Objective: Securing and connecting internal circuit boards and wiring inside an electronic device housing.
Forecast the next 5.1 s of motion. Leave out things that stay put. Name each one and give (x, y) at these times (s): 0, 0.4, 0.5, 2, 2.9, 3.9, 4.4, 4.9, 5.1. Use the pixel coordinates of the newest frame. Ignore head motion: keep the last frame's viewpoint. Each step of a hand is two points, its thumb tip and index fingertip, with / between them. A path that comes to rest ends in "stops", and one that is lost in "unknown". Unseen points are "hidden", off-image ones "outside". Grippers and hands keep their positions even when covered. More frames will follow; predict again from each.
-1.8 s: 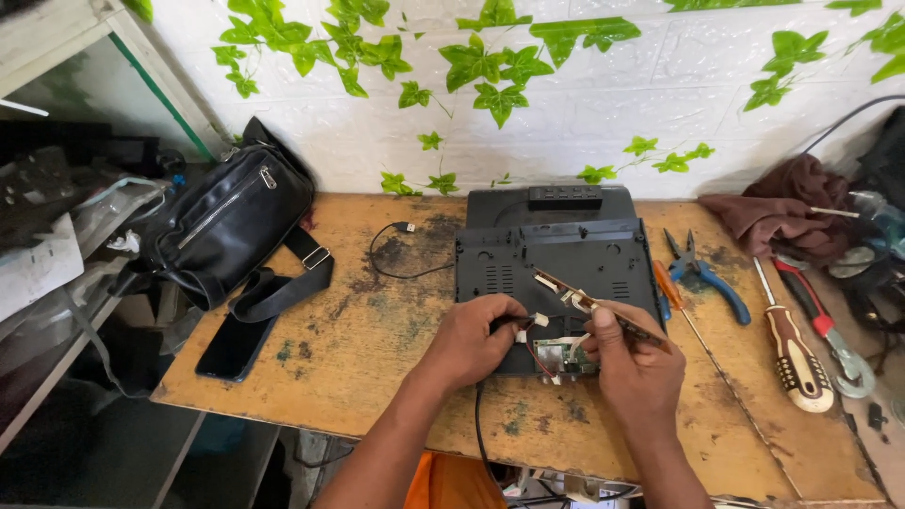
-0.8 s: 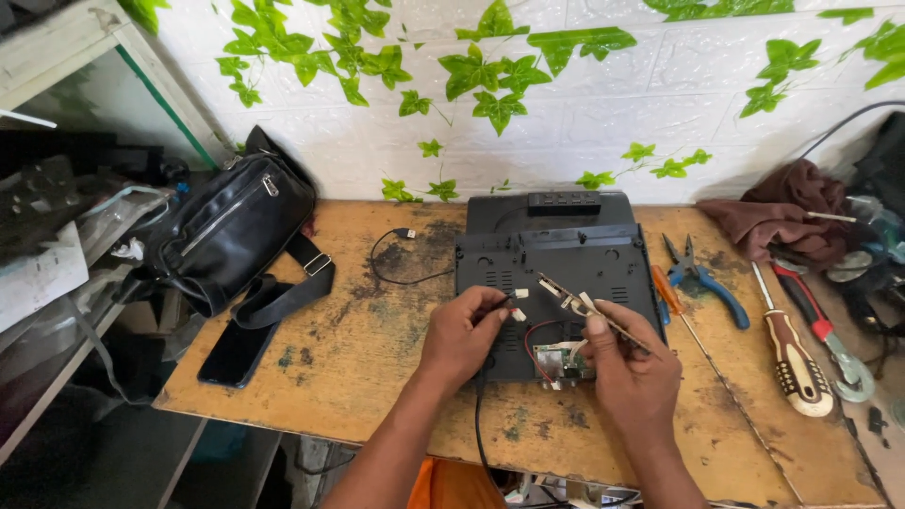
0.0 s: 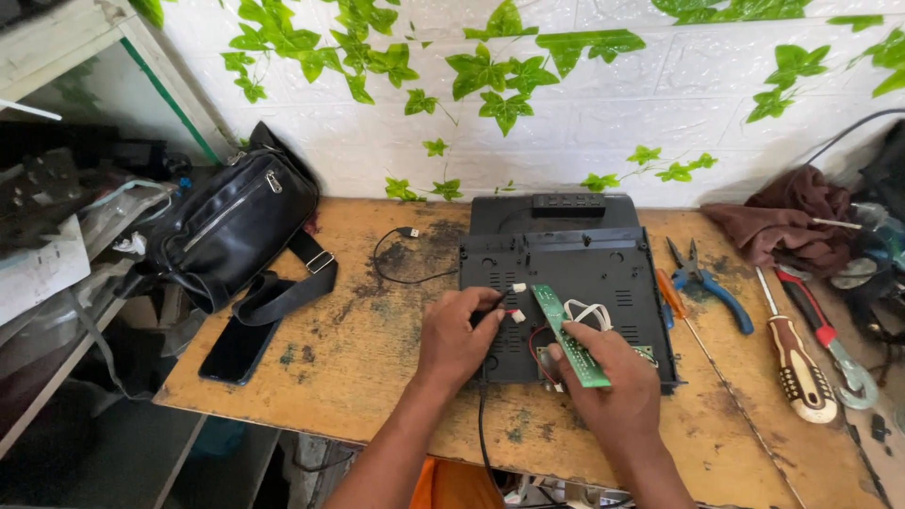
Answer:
long narrow green and brown circuit board: (570, 335) (556, 340) (556, 342) (559, 346) (553, 347) (547, 362) (543, 352) stops
thin black USB cable: (380, 269) (380, 269) (380, 269) (388, 220) (449, 291) (438, 303) (512, 286) (593, 267) (604, 269)
white ribbon cable: (588, 315) (587, 316) (587, 317) (586, 318) (586, 317) (583, 323) (573, 329) stops
left hand: (500, 313)/(497, 296) (498, 311)/(498, 297) (492, 308)/(494, 297) (377, 166)/(383, 143) (471, 336)/(482, 353) (517, 378)/(513, 381) (500, 332)/(505, 330) (514, 330)/(508, 307) (564, 369)/(528, 318)
right hand: (558, 357)/(568, 323) (544, 359)/(556, 331) (545, 359)/(556, 331) (548, 370)/(558, 332) (552, 367)/(558, 328) (566, 381)/(545, 357) (580, 361)/(578, 322) (626, 327)/(625, 320) (631, 334)/(632, 322)

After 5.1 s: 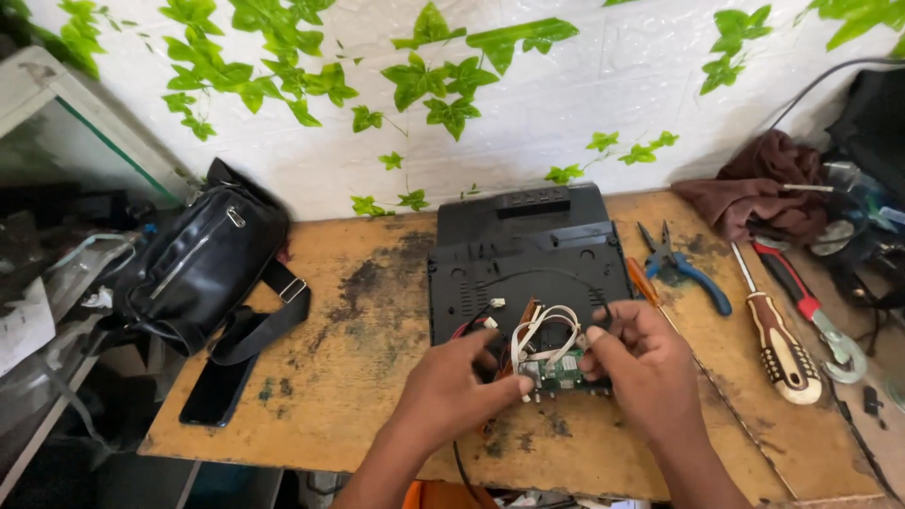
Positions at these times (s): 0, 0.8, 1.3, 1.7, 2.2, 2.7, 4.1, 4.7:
long narrow green and brown circuit board: (512, 353) (509, 343) (505, 338) (507, 337) (501, 337) (496, 340) (529, 347) (530, 322)
green main circuit board with ports: (560, 372) (551, 375) (538, 376) (529, 378) (521, 379) (515, 382) (556, 379) (546, 382)
thin black USB cable: (552, 273) (563, 252) (548, 252) (522, 289) (499, 313) (481, 327) (483, 341) (483, 341)
white ribbon cable: (546, 332) (546, 332) (546, 332) (546, 332) (546, 332) (546, 332) (545, 340) (548, 361)
left hand: (527, 379)/(493, 327) (508, 361)/(514, 348) (502, 362)/(506, 345) (498, 364)/(507, 350) (495, 364)/(504, 351) (495, 366)/(505, 354) (493, 361)/(513, 354) (496, 347)/(507, 325)
right hand: (594, 334)/(594, 322) (601, 325)/(592, 324) (579, 323)/(584, 324) (548, 338)/(556, 331) (545, 343)/(553, 340) (540, 348)/(550, 342) (580, 347)/(579, 312) (583, 350)/(577, 362)

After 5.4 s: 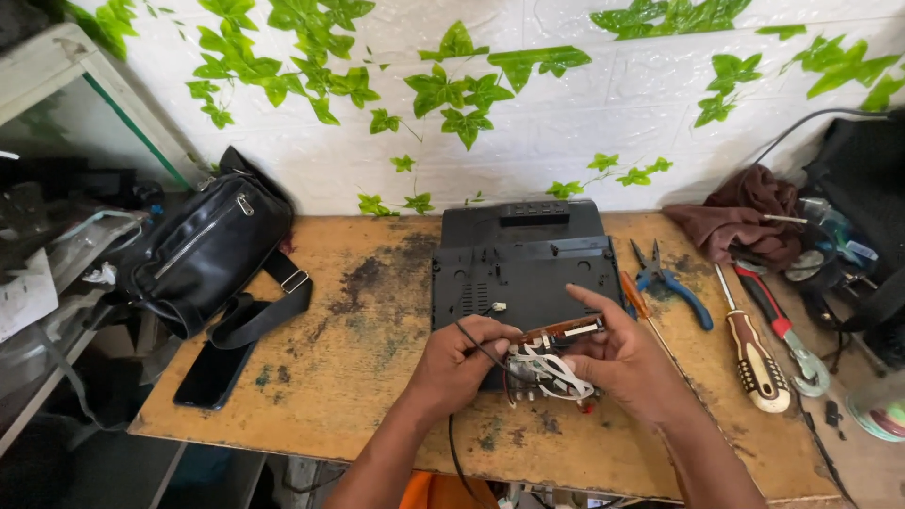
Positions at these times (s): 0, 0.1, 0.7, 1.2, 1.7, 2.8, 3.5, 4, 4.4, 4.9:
long narrow green and brown circuit board: (552, 334) (554, 334) (550, 338) (547, 345) (543, 360) (514, 342) stops
white ribbon cable: (552, 373) (553, 374) (562, 367) (569, 369) (552, 345) stops
left hand: (504, 344)/(518, 331) (506, 344)/(520, 331) (514, 358)/(519, 327) (438, 232)/(428, 237) (469, 221)/(449, 221) (454, 209)/(448, 230) (454, 210)/(447, 219) (455, 212)/(450, 229) (458, 216)/(448, 217) (459, 217)/(444, 214)
right hand: (564, 357)/(573, 282) (566, 360)/(574, 284) (578, 347)/(577, 320) (591, 350)/(584, 344) (605, 367)/(599, 336) (522, 215)/(529, 204) (547, 216)/(533, 197) (553, 220)/(522, 201) (555, 210)/(548, 186) (558, 202)/(566, 199)

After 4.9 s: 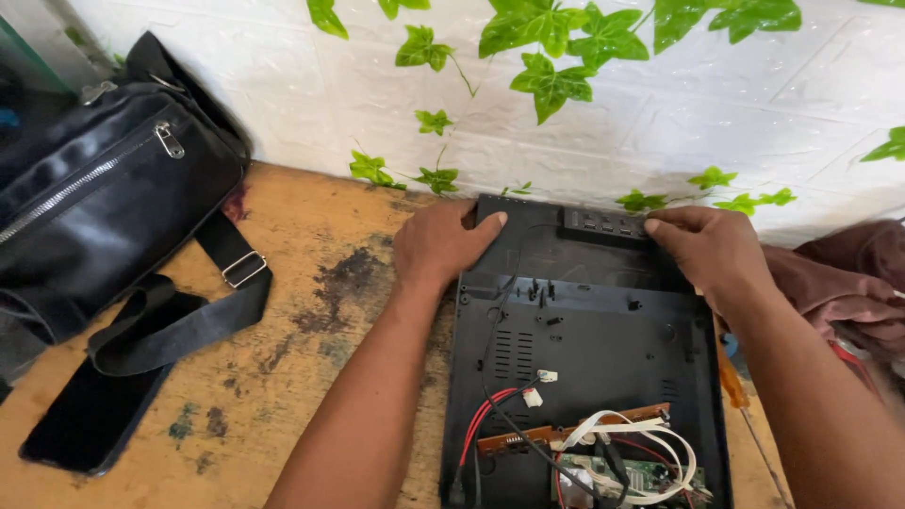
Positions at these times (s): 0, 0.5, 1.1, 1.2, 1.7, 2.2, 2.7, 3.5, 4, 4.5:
long narrow green and brown circuit board: (573, 428) (573, 428) (573, 428) (573, 428) (573, 428) (573, 428) (573, 428) (579, 425) (621, 451) (611, 447)
left hand: (505, 218)/(473, 202) (501, 207)/(477, 229) (505, 209)/(480, 220) (504, 208)/(481, 222) (506, 215)/(476, 212) (490, 205)/(472, 189) (452, 339)/(457, 322) (511, 456)/(503, 443) (528, 481)/(524, 463) (528, 478)/(522, 461)
right hand: (649, 224)/(652, 219) (629, 221)/(648, 218) (628, 220)/(646, 217) (628, 221)/(647, 217) (668, 224)/(680, 206) outside/(744, 502) outside outside outside outside

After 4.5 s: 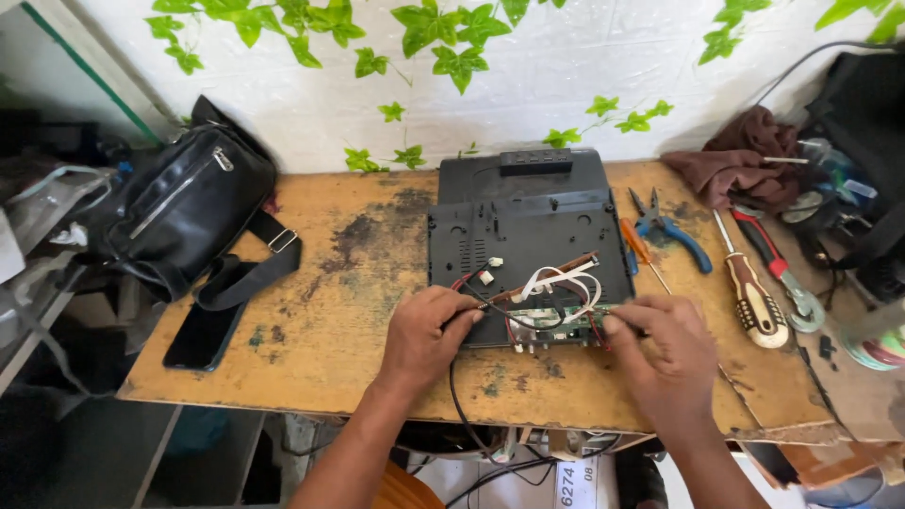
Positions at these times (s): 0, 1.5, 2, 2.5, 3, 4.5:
long narrow green and brown circuit board: (534, 286) (524, 288) (526, 283) (524, 282) (525, 283) (510, 290)
green main circuit board with ports: (566, 325) (550, 326) (548, 324) (545, 323) (542, 325) (561, 325)
thin black USB cable: (472, 291) (504, 265) (505, 270) (502, 266) (503, 267) (472, 270)
white ribbon cable: (561, 291) (545, 283) (537, 280) (536, 279) (538, 280) (548, 284)
left hand: (478, 312)/(475, 306) (486, 310)/(482, 293) (502, 308)/(504, 299) (504, 309)/(507, 301) (506, 312)/(508, 305) (462, 320)/(462, 325)
right hand: (609, 322)/(610, 312) (554, 297)/(561, 288) (548, 299)/(556, 289) (547, 295)/(553, 292) (545, 295)/(554, 297) (617, 322)/(613, 313)

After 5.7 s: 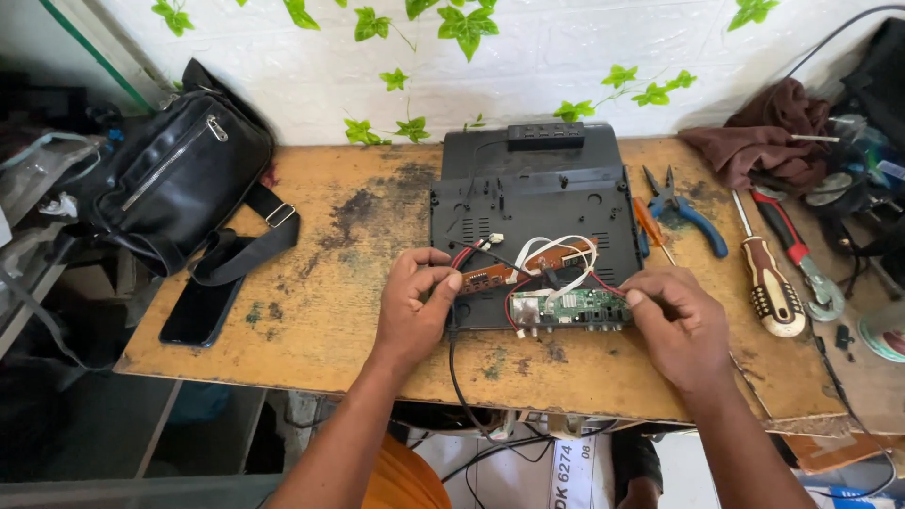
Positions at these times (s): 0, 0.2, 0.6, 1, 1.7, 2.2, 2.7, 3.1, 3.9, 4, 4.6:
left hand: (457, 277)/(460, 281) (449, 272)/(459, 275) (451, 272)/(457, 275) (451, 273)/(454, 278) (450, 271)/(454, 277) (450, 270)/(453, 276) (451, 275)/(456, 270) (414, 284)/(420, 270) (538, 328)/(525, 294) (539, 324)/(527, 295) (492, 293)/(502, 279)
right hand: (630, 293)/(622, 290) (620, 293)/(611, 286) (594, 291)/(592, 271) (596, 297)/(600, 284) (606, 291)/(605, 282) (606, 295)/(607, 274) (610, 295)/(603, 274) (611, 291)/(603, 271) (607, 287)/(599, 283) (607, 287)/(600, 284) (610, 292)/(606, 271)

